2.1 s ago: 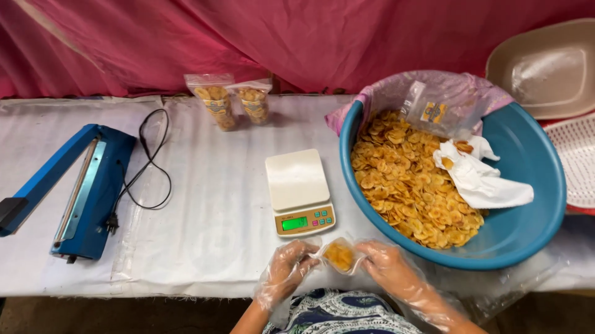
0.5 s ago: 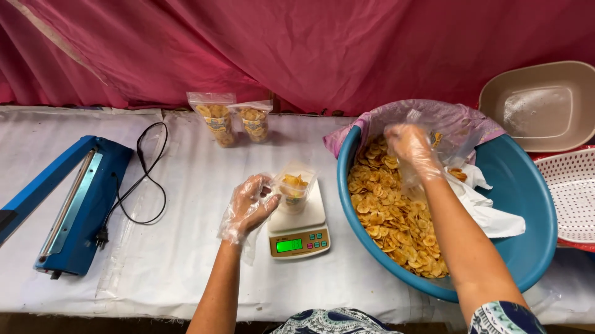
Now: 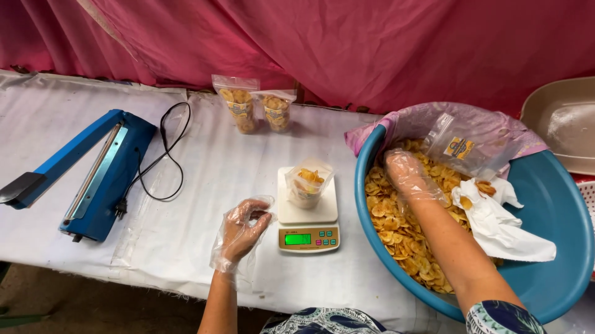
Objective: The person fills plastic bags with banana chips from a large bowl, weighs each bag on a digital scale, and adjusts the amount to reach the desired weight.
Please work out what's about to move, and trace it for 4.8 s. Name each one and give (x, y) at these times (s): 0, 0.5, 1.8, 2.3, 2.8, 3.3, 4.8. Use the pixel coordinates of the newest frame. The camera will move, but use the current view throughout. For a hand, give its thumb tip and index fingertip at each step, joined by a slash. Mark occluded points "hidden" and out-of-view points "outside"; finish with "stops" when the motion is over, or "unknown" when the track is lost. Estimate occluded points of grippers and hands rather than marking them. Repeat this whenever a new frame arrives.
yellow banana chip: hidden hidden hidden hidden (389, 185) (335, 165) hidden
left hand: (271, 215)/(266, 205) (265, 215)/(264, 210) (251, 221)/(250, 218) (247, 222)/(246, 221) (251, 218)/(251, 217) (256, 220)/(256, 220) (260, 220)/(257, 209)
right hand: (393, 161)/(393, 157) (393, 174)/(389, 165) (388, 158)/(388, 155) (389, 197)/(389, 186) (391, 183)/(384, 179) (334, 168)/(326, 166) (333, 161)/(333, 160)

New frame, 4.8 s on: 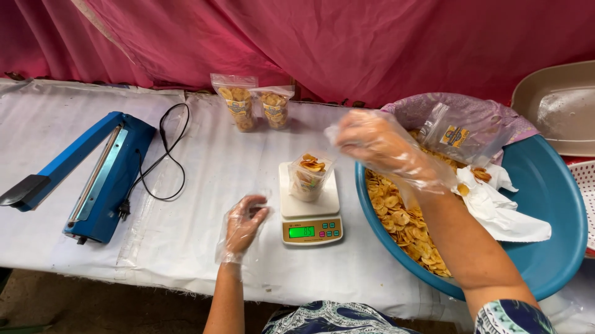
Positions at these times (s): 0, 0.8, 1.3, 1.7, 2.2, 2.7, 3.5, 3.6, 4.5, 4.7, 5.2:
clear zip pouch of banana chips: (310, 177) (329, 171) (315, 174) stops
dark brown banana chip: (311, 161) (343, 151) hidden hidden hidden hidden hidden hidden hidden hidden hidden
yellow banana chip: hidden hidden hidden hidden hidden hidden hidden hidden (379, 174) (337, 161) (320, 163)
left hand: (269, 209)/(265, 199) (319, 182)/(317, 156) (286, 184)/(282, 161) (269, 192)/(268, 181) (262, 195)/(260, 186) (264, 198)/(263, 189) (260, 200)/(259, 193) (260, 201)/(260, 194) (259, 205)/(259, 199) (261, 206)/(261, 198) (251, 206)/(251, 201)
right hand: (342, 148)/(342, 147) (352, 143)/(353, 146) (520, 165)/(520, 168) (406, 199)/(400, 188) (401, 194)/(397, 184) (373, 163)/(369, 160) (402, 198)/(400, 190) (400, 196)/(397, 191) (382, 169)/(379, 170) (337, 158)/(335, 155) (365, 141)/(366, 139)

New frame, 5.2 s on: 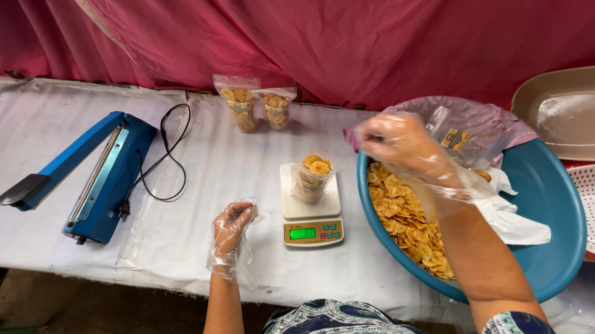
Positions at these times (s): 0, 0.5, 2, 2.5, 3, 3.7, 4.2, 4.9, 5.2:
clear zip pouch of banana chips: (312, 178) (312, 178) (312, 178) (312, 178) (312, 178) (345, 222) (348, 264) (353, 265) (345, 259)
left hand: (250, 211)/(250, 205) (237, 195)/(237, 206) (257, 198)/(260, 202) (274, 187)/(273, 181) (269, 178)/(269, 181) (316, 228)/(315, 229) (324, 269)/(323, 268) (324, 270)/(323, 267) (318, 264)/(317, 265)
right hand: (363, 144)/(364, 142) (399, 194)/(394, 181) (363, 141)/(359, 134) (358, 176)/(355, 167) (358, 177)/(356, 166) (373, 233)/(369, 225) (372, 271)/(368, 257) (380, 274)/(375, 258) (366, 267)/(362, 254)

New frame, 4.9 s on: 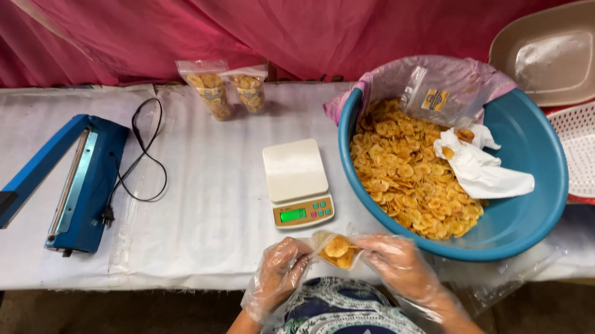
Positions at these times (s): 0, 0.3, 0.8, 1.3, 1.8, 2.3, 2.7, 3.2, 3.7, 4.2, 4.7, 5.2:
clear zip pouch of banana chips: (337, 250) (330, 245) (323, 250) (322, 257) (323, 251) (319, 244) (321, 236) (318, 237) (316, 237) (316, 235) (316, 236) (308, 242)
left hand: (310, 259)/(309, 256) (304, 253)/(303, 254) (303, 261)/(300, 258) (332, 278)/(324, 234) (326, 255)/(325, 243) (321, 246)/(324, 237) (322, 233)/(323, 231) (321, 239)/(321, 226) (311, 231)/(313, 227) (317, 232)/(311, 229) (318, 230)/(314, 228) (295, 211)/(298, 210)
right hand: (366, 256)/(360, 241) (352, 250)/(347, 238) (348, 257)/(342, 245) (325, 279)/(323, 239) (326, 253)/(328, 244) (329, 241)/(329, 235) (329, 230)/(332, 227) (326, 229)/(324, 222) (327, 226)/(329, 225) (325, 227)/(329, 227) (321, 229)/(326, 228) (334, 216)/(334, 221)

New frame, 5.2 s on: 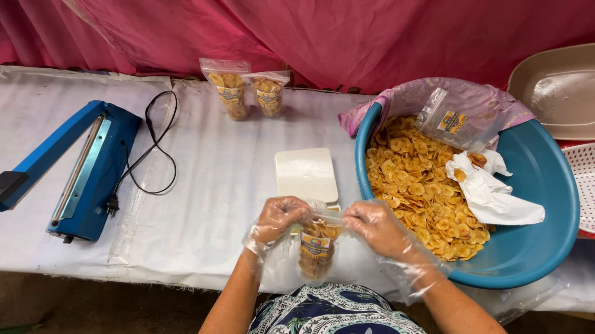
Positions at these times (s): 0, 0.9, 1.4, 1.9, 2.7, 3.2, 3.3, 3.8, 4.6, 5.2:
clear zip pouch of banana chips: (317, 245) (321, 208) (336, 222) (332, 231) (239, 146) (229, 104) (232, 100) (246, 109) stops
empty clear zip pouch with label: (456, 122) (456, 122) (456, 122) (456, 122) (456, 122) (456, 122) (456, 122) (456, 122) (443, 150) (415, 176)
left hand: (307, 212)/(309, 211) (329, 239)/(328, 199) (336, 253)/(332, 211) (322, 214)/(331, 205) (256, 165)/(245, 138) (235, 126)/(224, 105) (235, 123)/(226, 100) (204, 149)/(182, 133) (355, 171)/(357, 159) (414, 186)/(409, 188)
right hand: (345, 220)/(345, 226) (356, 166)/(354, 173) (331, 180)/(332, 177) (325, 190)/(326, 188) (340, 141)/(339, 107) (426, 197)/(424, 183) (437, 206)/(434, 193) (489, 167)/(500, 153) (462, 138)/(455, 131) (422, 190)/(420, 174)

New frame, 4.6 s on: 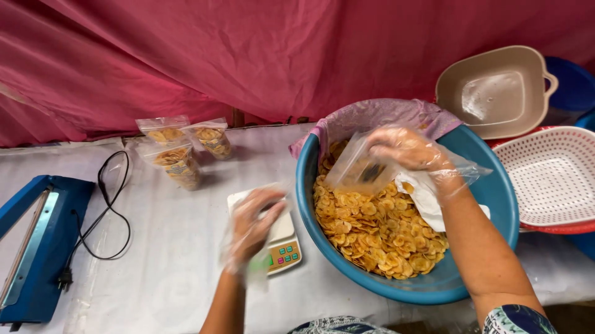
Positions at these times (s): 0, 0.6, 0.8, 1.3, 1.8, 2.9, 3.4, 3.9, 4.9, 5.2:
empty clear zip pouch with label: (364, 167) (343, 197) (337, 198) (341, 206) (342, 206) (339, 204) (335, 208) (341, 209) (354, 220) (352, 221)
left hand: (282, 208)/(282, 196) (341, 209)/(338, 210) (350, 214)/(345, 216) (356, 216)/(357, 216) (351, 210)/(356, 213) (344, 209)/(346, 204) (340, 207)/(341, 208) (355, 221)/(348, 201) (346, 222)/(345, 221) (341, 218)/(338, 222)
right hand: (373, 154)/(367, 148) (345, 212)/(343, 197) (351, 217)/(343, 208) (360, 214)/(353, 212) (360, 213)/(351, 214) (352, 217)/(345, 204) (346, 218)/(337, 206) (354, 213)/(347, 206) (354, 199)/(355, 197) (352, 198)/(353, 175)

